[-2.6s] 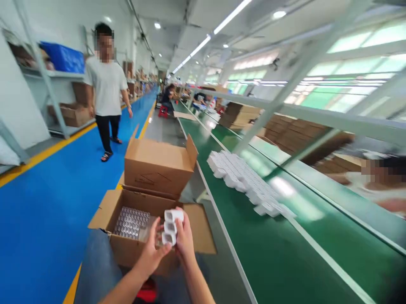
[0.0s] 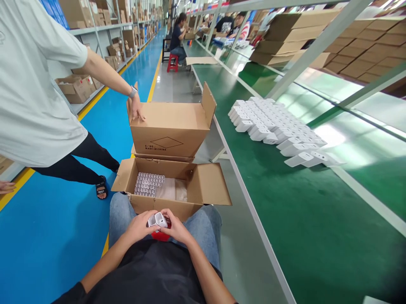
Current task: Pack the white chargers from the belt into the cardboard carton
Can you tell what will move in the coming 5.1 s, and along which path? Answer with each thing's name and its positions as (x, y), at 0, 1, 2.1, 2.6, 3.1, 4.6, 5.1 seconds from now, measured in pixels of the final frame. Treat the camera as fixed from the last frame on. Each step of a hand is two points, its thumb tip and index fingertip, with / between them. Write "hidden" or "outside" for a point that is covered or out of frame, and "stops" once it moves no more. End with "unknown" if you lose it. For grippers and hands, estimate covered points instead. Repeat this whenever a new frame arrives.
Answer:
bunch of white chargers: (157, 221) (159, 221) (157, 223) (143, 219) (142, 219) hidden hidden
left hand: (158, 227)/(158, 213) (160, 225)/(160, 213) (161, 227)/(160, 214) (143, 216)/(141, 210) (142, 213)/(140, 208) (150, 115)/(151, 123) (138, 126)/(140, 135)
right hand: (158, 228)/(160, 217) (161, 228)/(163, 216) (158, 231)/(161, 220) (165, 216)/(168, 206) (162, 218)/(160, 214) (175, 108)/(179, 107) (178, 108)/(181, 105)

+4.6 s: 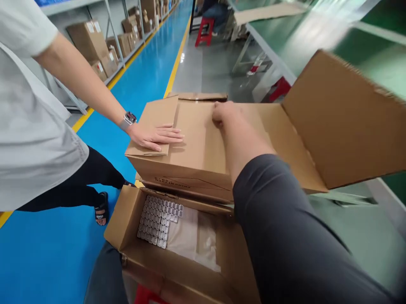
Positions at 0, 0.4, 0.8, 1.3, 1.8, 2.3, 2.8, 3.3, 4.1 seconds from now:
left hand: (157, 128)/(161, 142) (138, 145)/(143, 157) unknown
right hand: (207, 110)/(217, 107) (215, 112)/(220, 105) (191, 226)/(182, 204) outside unknown

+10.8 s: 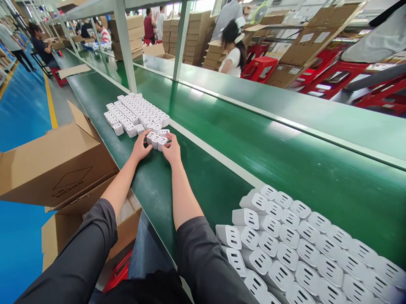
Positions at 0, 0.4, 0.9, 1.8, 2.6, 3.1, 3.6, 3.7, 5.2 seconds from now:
bunch of white chargers: (157, 140) (153, 143) (153, 142) (150, 142) (96, 200) (50, 256) (68, 256) (82, 247) hidden
bunch of white chargers: hidden hidden hidden (155, 127) (152, 146) (160, 151) stops
left hand: (150, 146)/(151, 132) (147, 142)/(146, 130) (159, 149)/(150, 129) (158, 148)/(146, 128) (113, 210)/(85, 187) (26, 265)/(46, 250) (68, 264)/(56, 253) (77, 253)/(71, 240) (87, 234)/(83, 229)
right hand: (163, 148)/(165, 135) (166, 145)/(164, 135) (171, 143)/(170, 136) (150, 135)/(151, 124) (150, 150)/(150, 142) (63, 236)/(63, 228) (71, 263)/(77, 241) (85, 250)/(91, 233) (118, 217)/(120, 214)

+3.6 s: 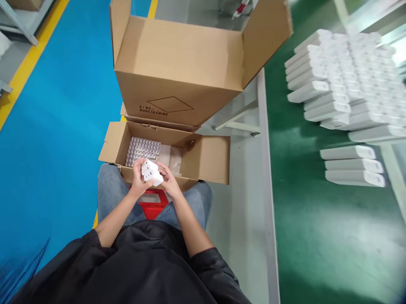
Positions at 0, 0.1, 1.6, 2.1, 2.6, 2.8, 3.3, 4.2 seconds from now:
bunch of white chargers: (354, 165) (354, 165) (354, 165) (354, 165) (353, 150) (336, 147) (162, 159) (158, 168)
left hand: (155, 181)/(143, 161) (155, 174)/(147, 156) (142, 154)/(139, 147) unknown
right hand: (154, 180)/(156, 164) (156, 174)/(160, 163) (159, 157)/(160, 155) (180, 130)/(177, 125) (339, 143)/(372, 137) (328, 131)/(362, 123) (169, 146)/(160, 145) (159, 170)/(159, 164)

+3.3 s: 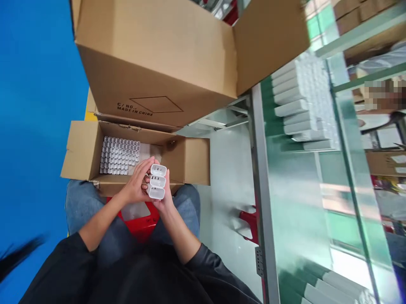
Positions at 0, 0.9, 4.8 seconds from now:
bunch of white chargers: (157, 182) (145, 182) hidden
left hand: (160, 199)/(154, 163) (145, 193)/(149, 171) unknown
right hand: (166, 164)/(153, 163) (147, 186)/(146, 178) (151, 212)/(143, 209)

